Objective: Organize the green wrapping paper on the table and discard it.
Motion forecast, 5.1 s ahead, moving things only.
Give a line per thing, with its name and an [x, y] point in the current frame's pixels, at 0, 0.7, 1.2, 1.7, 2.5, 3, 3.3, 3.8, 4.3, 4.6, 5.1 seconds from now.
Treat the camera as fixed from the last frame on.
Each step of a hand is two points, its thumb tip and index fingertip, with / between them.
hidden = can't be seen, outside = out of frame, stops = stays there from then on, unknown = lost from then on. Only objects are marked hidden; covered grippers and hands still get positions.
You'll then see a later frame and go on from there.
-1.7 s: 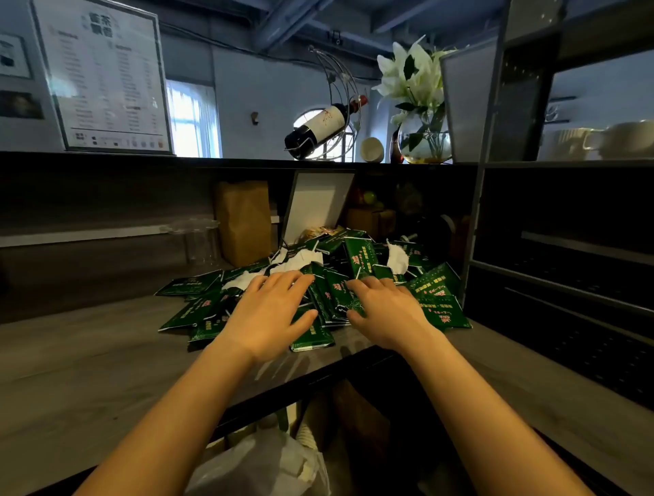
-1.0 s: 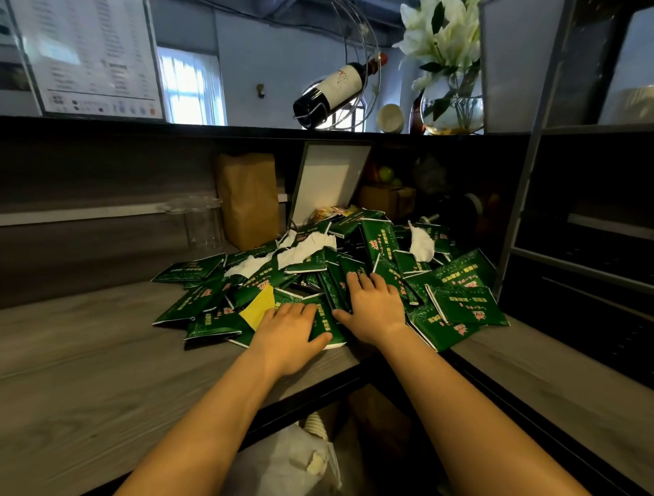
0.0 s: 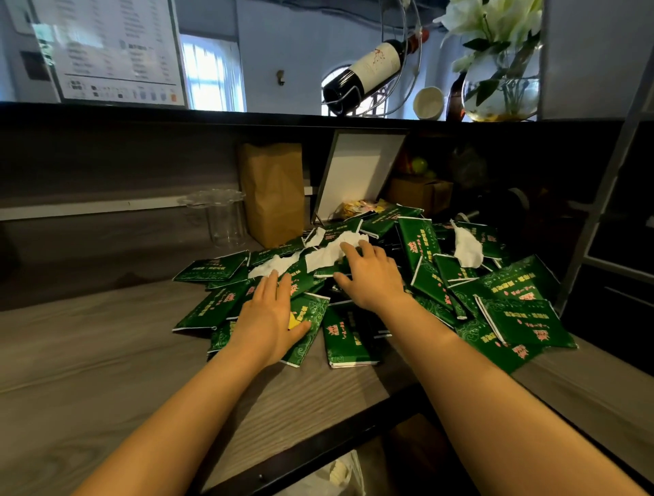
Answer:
yellow paper scrap: [294, 321] hidden hidden hidden hidden hidden hidden outside outside outside hidden
large white tissue: [331, 252] [326, 256] [348, 234] hidden hidden hidden hidden outside outside stops
left hand: [311, 316]/[286, 268] [276, 296]/[287, 285] [294, 269]/[299, 269] [306, 260]/[300, 284] outside unknown
right hand: [334, 270]/[343, 240] [320, 261]/[338, 250] [359, 241]/[350, 223] [353, 247]/[356, 260] outside outside outside outside outside outside outside

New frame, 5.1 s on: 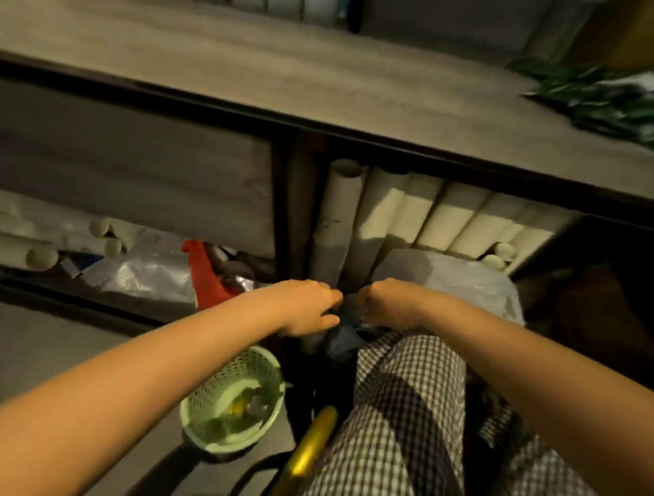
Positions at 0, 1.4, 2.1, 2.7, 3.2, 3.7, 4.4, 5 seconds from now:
white tissue piece: [651, 73] [651, 73] [651, 73] outside outside outside [624, 108] [339, 267]
left hand: [341, 317]/[339, 301] outside outside outside outside outside outside [352, 247]/[332, 250]
right hand: [359, 316]/[359, 312] outside outside outside outside outside outside [384, 206]/[425, 228]

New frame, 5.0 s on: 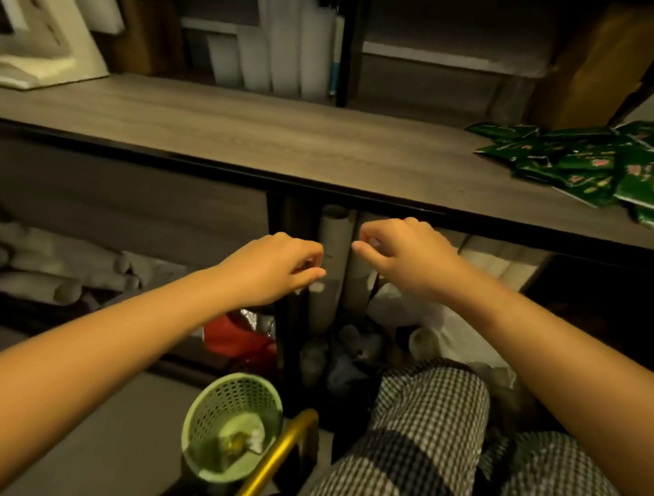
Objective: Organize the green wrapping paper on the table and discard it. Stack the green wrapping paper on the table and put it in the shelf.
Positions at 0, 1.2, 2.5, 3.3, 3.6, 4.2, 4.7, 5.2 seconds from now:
white tissue piece: [316, 287] [233, 407] hidden hidden hidden hidden hidden hidden
left hand: [327, 272]/[311, 274] [225, 405]/[226, 377] [331, 341]/[343, 305] outside outside outside outside outside
right hand: [348, 239]/[378, 255] [241, 389]/[239, 382] [345, 334]/[336, 301] outside outside outside outside outside

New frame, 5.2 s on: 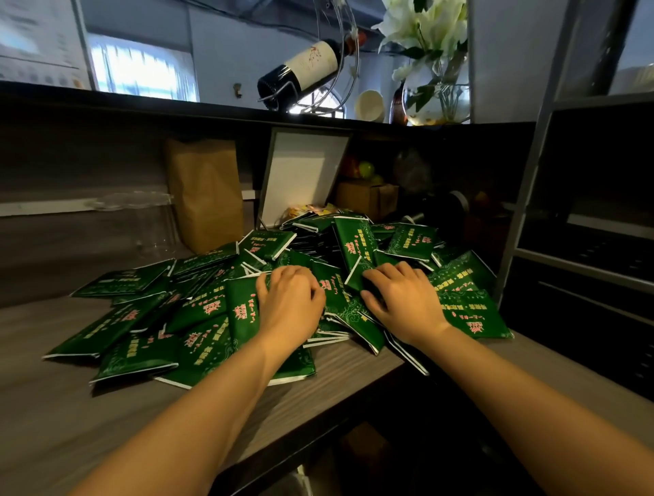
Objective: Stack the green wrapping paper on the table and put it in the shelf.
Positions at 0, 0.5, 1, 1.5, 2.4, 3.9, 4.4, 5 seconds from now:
green packet: [327, 285] [325, 282] [314, 252] [255, 262] [163, 292] hidden hidden hidden
green packet: [245, 309] [245, 309] [245, 309] [245, 309] [205, 265] [91, 305] [65, 288] hidden
green packet: hidden hidden hidden hidden hidden [220, 287] [138, 288] [96, 297]
left hand: [322, 283]/[318, 292] [342, 289]/[316, 289] [293, 241]/[290, 244] [231, 261]/[226, 249] [154, 298]/[159, 282] [107, 295]/[100, 283] [93, 281]/[103, 276] [98, 284]/[81, 273]
right hand: [363, 294]/[366, 277] [360, 294]/[371, 261] [364, 297]/[370, 269] [282, 286]/[289, 264] [227, 250]/[233, 231] [229, 260]/[230, 247] [151, 286]/[156, 263] [217, 306]/[246, 294]

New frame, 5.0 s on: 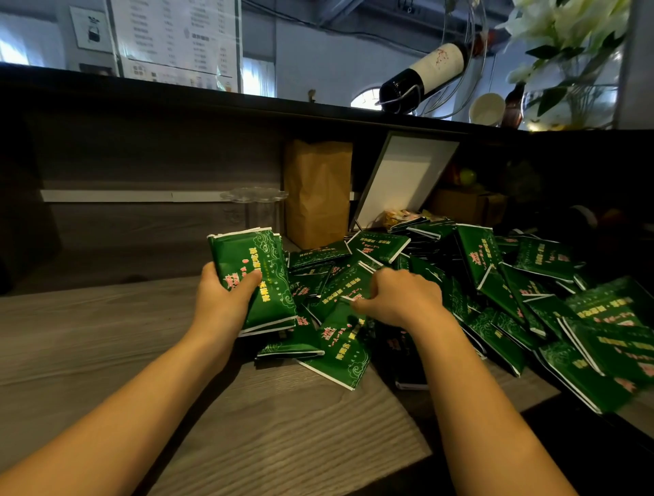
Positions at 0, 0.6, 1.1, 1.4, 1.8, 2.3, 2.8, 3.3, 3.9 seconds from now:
green packet: [253, 279] [262, 283] [272, 265] hidden hidden hidden hidden hidden hidden
green packet: [339, 352] [365, 282] [314, 293] [293, 292] [252, 283] [259, 286] [261, 287] [271, 291] [275, 282]
small bunch of green packets: [342, 288] [342, 288] [342, 288] [342, 288] [342, 288] [340, 290] [347, 275] [318, 290] [324, 277]
left hand: [257, 268]/[242, 256] [266, 270]/[252, 257] [291, 267]/[296, 268] [285, 272]/[283, 266] [248, 264]/[239, 258] [253, 268]/[248, 263] [259, 265]/[251, 260] [283, 264]/[288, 260] [262, 262]/[253, 255]
right hand: [350, 302]/[372, 293] [374, 245]/[370, 228] [320, 256]/[318, 233] [319, 252]/[319, 227] [345, 287]/[355, 260] [351, 281]/[364, 228] [364, 254]/[372, 214] [323, 273]/[334, 224] [344, 259]/[343, 241]

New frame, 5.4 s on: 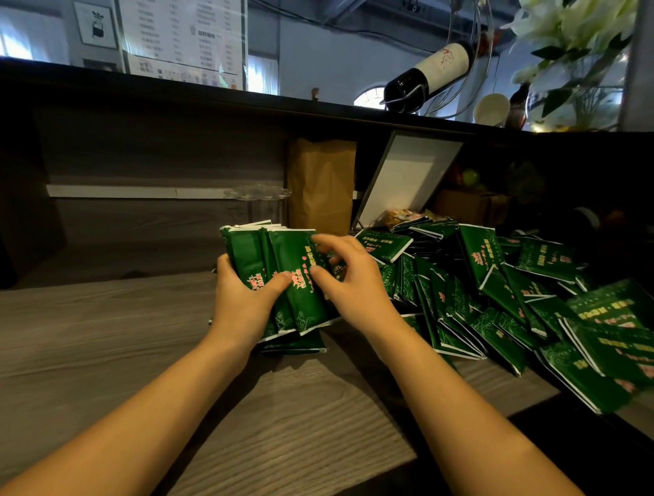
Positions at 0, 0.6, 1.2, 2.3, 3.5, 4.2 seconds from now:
small bunch of green packets: [300, 279] [289, 286] [246, 272] [237, 275] [264, 287] hidden
green packet: [294, 344] [294, 344] [294, 344] [283, 326] [324, 258] [265, 293]
left hand: [288, 270]/[258, 250] [308, 266]/[287, 253] [245, 253]/[248, 255] [232, 253]/[230, 259] [263, 264]/[250, 262] [272, 261]/[262, 266]
right hand: [311, 265]/[311, 233] [292, 264]/[287, 241] [311, 284]/[308, 280] [302, 340]/[316, 318] [340, 251]/[336, 235] [279, 288]/[285, 251]

